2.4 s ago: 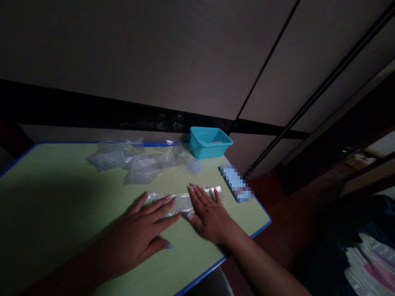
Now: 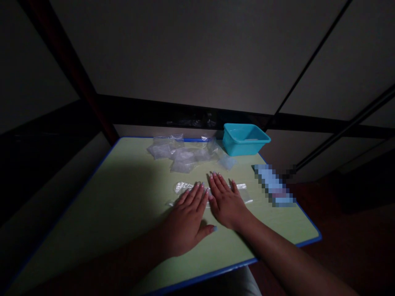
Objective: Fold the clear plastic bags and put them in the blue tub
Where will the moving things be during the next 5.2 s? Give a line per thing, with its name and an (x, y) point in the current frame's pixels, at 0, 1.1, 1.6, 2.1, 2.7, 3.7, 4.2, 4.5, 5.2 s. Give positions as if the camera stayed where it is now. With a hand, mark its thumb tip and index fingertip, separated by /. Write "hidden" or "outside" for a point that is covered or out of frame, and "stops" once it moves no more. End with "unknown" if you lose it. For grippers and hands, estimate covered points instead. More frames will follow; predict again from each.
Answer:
clear plastic bag: (209, 196) (205, 196) (210, 197) (214, 198) (218, 196) (220, 197) (222, 195) stops
left hand: (215, 227)/(209, 196) (208, 217)/(203, 190) (204, 216)/(201, 189) (205, 226)/(215, 203) (204, 228)/(215, 206) (205, 232)/(217, 208) (207, 231)/(217, 208) (207, 232)/(219, 208) (209, 229)/(217, 208)
right hand: (211, 196)/(210, 177) (211, 196)/(209, 177) (225, 192)/(225, 174) (224, 194)/(223, 175) (238, 184)/(237, 181) (239, 193)/(243, 191) (238, 187)/(245, 187) (240, 183)/(240, 175) (238, 180)/(235, 166)

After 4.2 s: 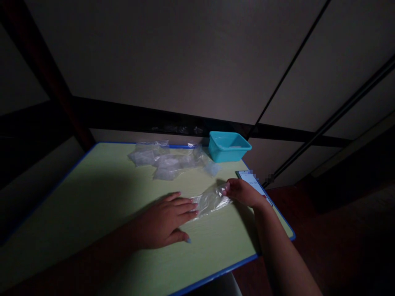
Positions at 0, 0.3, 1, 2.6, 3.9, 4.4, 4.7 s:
clear plastic bag: (206, 202) (205, 201) (203, 200) (205, 197) (196, 199) (181, 209) (180, 209)
right hand: (222, 193)/(228, 192) (223, 189)/(224, 181) (221, 186)/(219, 172) (199, 206)/(204, 215) (197, 224)/(187, 192) (204, 221)/(202, 186) (202, 220)/(198, 189)

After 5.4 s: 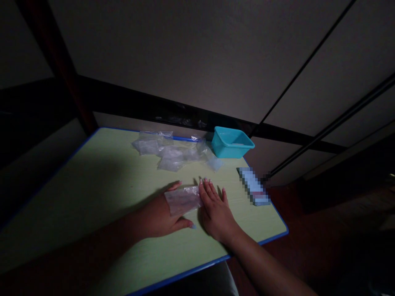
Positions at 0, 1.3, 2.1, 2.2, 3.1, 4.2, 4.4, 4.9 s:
left hand: (193, 224)/(202, 202) (182, 191)/(175, 201) (180, 192)/(170, 203) (178, 193)/(167, 204) (172, 199)/(164, 207) (171, 197)/(162, 206) (170, 196)/(162, 206) (168, 198)/(158, 207)
right hand: (205, 209)/(200, 184) (203, 224)/(195, 207) (187, 250)/(177, 222) (195, 235)/(187, 212) (198, 238)/(189, 216) (193, 234)/(197, 204) stops

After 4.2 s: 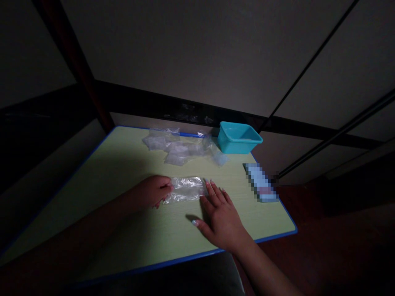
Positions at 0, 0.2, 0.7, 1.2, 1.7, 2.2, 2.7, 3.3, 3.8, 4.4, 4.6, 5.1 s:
clear plastic bag: (186, 189) (186, 189) (186, 189) (191, 190) (194, 191) (190, 186) (191, 186) (194, 190) (188, 192) (189, 192) (194, 193) (186, 188)
left hand: (175, 188)/(167, 196) (174, 188)/(167, 197) (173, 190)/(163, 198) (187, 198)/(193, 180) (189, 198)/(201, 181) (190, 208)/(204, 192) (190, 209)/(204, 194) (192, 195)/(198, 182) (203, 174)/(195, 179) (201, 176)/(200, 178) (205, 176)/(205, 173) (205, 204)/(211, 186)
right hand: (195, 224)/(200, 196) (194, 223)/(202, 194) (194, 221)/(200, 195) (196, 218)/(199, 194) (197, 218)/(198, 196) (202, 214)/(199, 193) (208, 212)/(204, 199) (204, 212)/(199, 198) (202, 212)/(198, 198) stops

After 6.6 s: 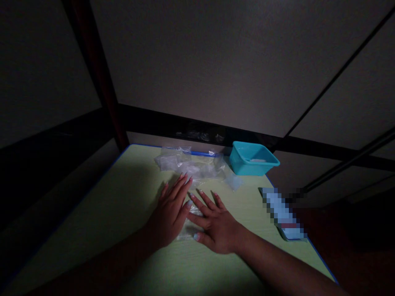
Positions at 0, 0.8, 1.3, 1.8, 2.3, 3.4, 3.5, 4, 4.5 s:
clear plastic bag: (188, 222) (207, 221) (207, 221) (204, 217) (207, 211) (207, 224) (207, 220) (211, 224) (210, 225)
left hand: (186, 202)/(194, 180) (191, 234)/(209, 213) (192, 235)/(206, 213) (197, 237)/(205, 204) (196, 220)/(202, 201) (207, 218)/(202, 212) (204, 212)/(195, 203) (204, 248)/(210, 236) (206, 257)/(221, 229)
right hand: (193, 240)/(184, 213) (213, 202)/(217, 206) (210, 211)/(214, 210) (210, 215)/(206, 197) (224, 203)/(212, 199) (214, 196)/(218, 203) (216, 195)/(219, 202) (214, 199)/(216, 201) (214, 199)/(215, 200)

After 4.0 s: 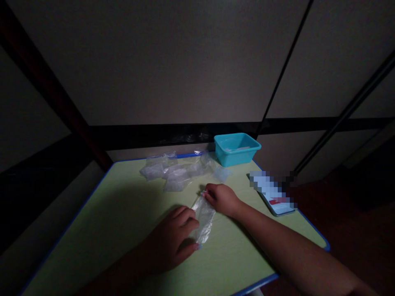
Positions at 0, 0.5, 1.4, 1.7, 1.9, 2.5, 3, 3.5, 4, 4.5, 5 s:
left hand: (196, 243)/(201, 231) (200, 251)/(211, 221) (199, 245)/(207, 226) (198, 245)/(207, 225) (198, 244)/(208, 223) (197, 246)/(207, 226) (195, 249)/(209, 223) (194, 243)/(206, 223) (195, 245)/(208, 224) (196, 242)/(204, 229) (196, 243)/(204, 227)
right hand: (203, 195)/(206, 197) (203, 195)/(206, 196) (203, 195)/(206, 196) (204, 192)/(206, 196) (201, 196)/(205, 200) (204, 219)/(198, 192) (209, 219)/(200, 192) (209, 210)/(199, 192) (206, 207)/(196, 193) (198, 225)/(189, 199) (200, 222)/(194, 195)

